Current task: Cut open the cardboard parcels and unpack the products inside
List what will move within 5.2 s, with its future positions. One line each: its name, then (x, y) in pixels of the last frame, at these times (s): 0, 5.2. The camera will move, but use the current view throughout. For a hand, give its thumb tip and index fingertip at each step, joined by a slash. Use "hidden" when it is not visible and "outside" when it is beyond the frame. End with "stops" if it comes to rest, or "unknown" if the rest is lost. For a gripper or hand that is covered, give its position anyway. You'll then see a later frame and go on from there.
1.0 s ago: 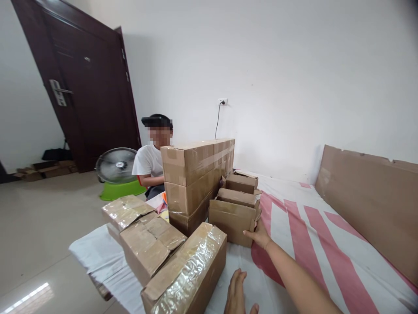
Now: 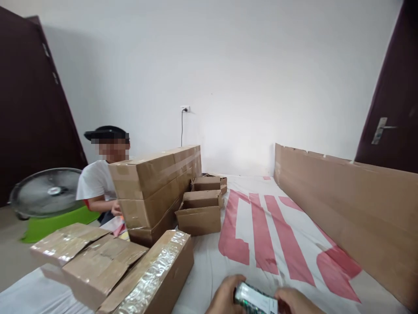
small green and white carton: (256, 301) (199, 218)
small taped cardboard parcel: (104, 269) (243, 295)
right hand: outside/(275, 312) outside

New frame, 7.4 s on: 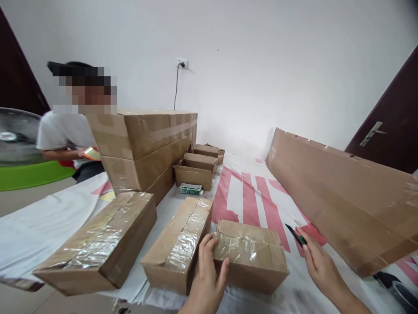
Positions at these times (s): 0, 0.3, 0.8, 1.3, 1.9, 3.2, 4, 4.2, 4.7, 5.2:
small taped cardboard parcel: (250, 257) (248, 257) (249, 258) (253, 257) (254, 258) (245, 258) (249, 258) (249, 258) (254, 264) (261, 266)
green utility knife: (300, 239) (245, 232) (252, 240) (294, 236) (301, 292) (304, 309) stops
left hand: (222, 258)/(217, 240) (220, 250)/(216, 237) (221, 247)/(219, 238) (225, 247)/(225, 236) (225, 249)/(225, 237) (225, 249)/(227, 235) (227, 249)/(229, 237) (228, 250)/(229, 239) (232, 286)/(237, 278) (236, 281)/(243, 251)
right hand: (302, 247)/(294, 231) (250, 231)/(235, 224) (259, 239)/(246, 241) (296, 239)/(284, 231) (294, 263)/(288, 257) (259, 251)/(253, 255) (263, 231)/(264, 237) (264, 229)/(266, 234) (288, 209)/(289, 211) (274, 227)/(268, 225)

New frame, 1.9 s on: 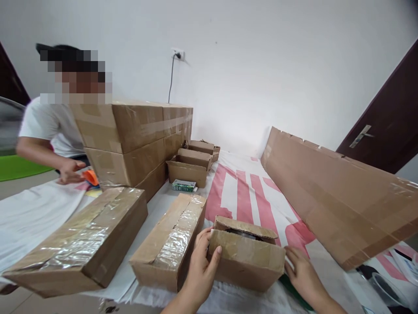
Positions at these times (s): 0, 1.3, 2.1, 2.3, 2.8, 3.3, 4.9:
small taped cardboard parcel: (247, 255) (238, 255) (242, 255) (242, 254) (247, 260) (253, 262) (253, 262)
green utility knife: (291, 286) (297, 305) stops
left hand: (217, 245)/(219, 233) (218, 246)/(220, 232) (220, 246)/(222, 234) (221, 246)/(223, 236) (224, 283)/(229, 275) (228, 277)/(236, 248) (229, 275)/(234, 247)
right hand: (285, 259)/(279, 253) (252, 247)/(246, 252) (256, 228)/(257, 234) (258, 226)/(259, 231) (282, 207)/(282, 209) (268, 223)/(262, 222) (323, 295)/(331, 303)

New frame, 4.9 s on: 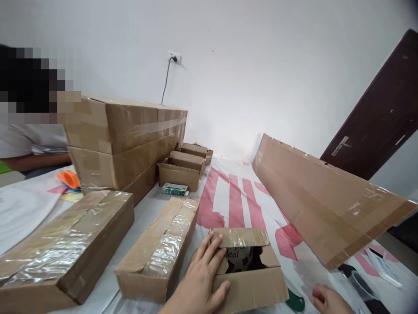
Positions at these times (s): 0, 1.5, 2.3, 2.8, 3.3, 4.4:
small taped cardboard parcel: (245, 266) (239, 262) (235, 268) (239, 267) (256, 272) (329, 299)
left hand: (221, 280)/(227, 252) (221, 280)/(227, 251) (221, 280)/(226, 247) (221, 277)/(227, 249) (222, 271)/(227, 242) (222, 292)/(228, 274)
right hand: (310, 296)/(317, 303) (243, 230)/(247, 232) (244, 244)/(246, 247) (294, 255)/(303, 266) (328, 308)/(340, 313) (246, 257)/(245, 255)

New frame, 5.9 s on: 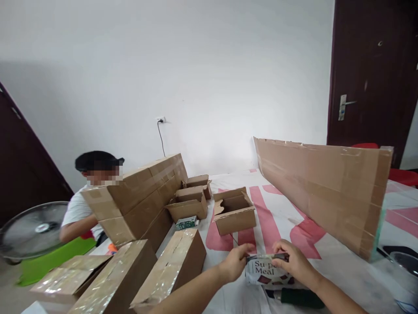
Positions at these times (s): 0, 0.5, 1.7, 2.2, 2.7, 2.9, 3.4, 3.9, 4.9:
small taped cardboard parcel: (234, 212) (234, 212) (219, 210) (179, 219) (184, 215) (186, 214) (192, 200) (185, 200) (186, 205)
cardboard parcel with shiny tape strip: (173, 269) (173, 269) (173, 269) (173, 269) (173, 269) (173, 269) (173, 269) (173, 269) (231, 270)
white Super Meal pouch: (268, 270) (246, 221) (248, 233) (248, 233) (242, 233) (237, 233) (198, 220) (193, 224) (181, 235)
left hand: (241, 261)/(253, 247) (235, 219)/(233, 214) (219, 210)/(218, 205) (176, 220)/(176, 214) (178, 224)/(177, 217) (180, 219)/(179, 213) (187, 207)/(187, 201) (178, 210)/(182, 199) (205, 288)/(224, 275)
right hand: (272, 257)/(276, 254) (251, 208)/(257, 210) (254, 226)/(257, 228) (254, 225)/(256, 225) (252, 233)/(252, 226) (248, 233)/(247, 224) (211, 218)/(210, 214) unknown

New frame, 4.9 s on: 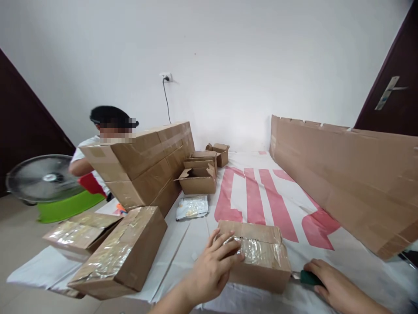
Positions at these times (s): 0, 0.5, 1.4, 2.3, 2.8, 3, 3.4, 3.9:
cardboard parcel with shiny tape strip: (253, 255) (255, 257) (254, 256) (250, 268) (251, 258) (250, 257) (250, 254) (253, 239)
green utility knife: (310, 278) (248, 237) hidden hidden hidden hidden hidden (316, 285)
blue snack packet: hidden hidden hidden (245, 251) (245, 251) (245, 251) (243, 253) (258, 214)
left hand: (224, 267)/(245, 258) (223, 268)/(230, 257) (220, 268)/(229, 256) (219, 270)/(220, 277) (222, 274)/(221, 274) (221, 271)/(221, 275) (219, 268)/(222, 269) (223, 240)/(226, 239)
right hand: (320, 287)/(303, 271) (261, 238)/(241, 231) unknown

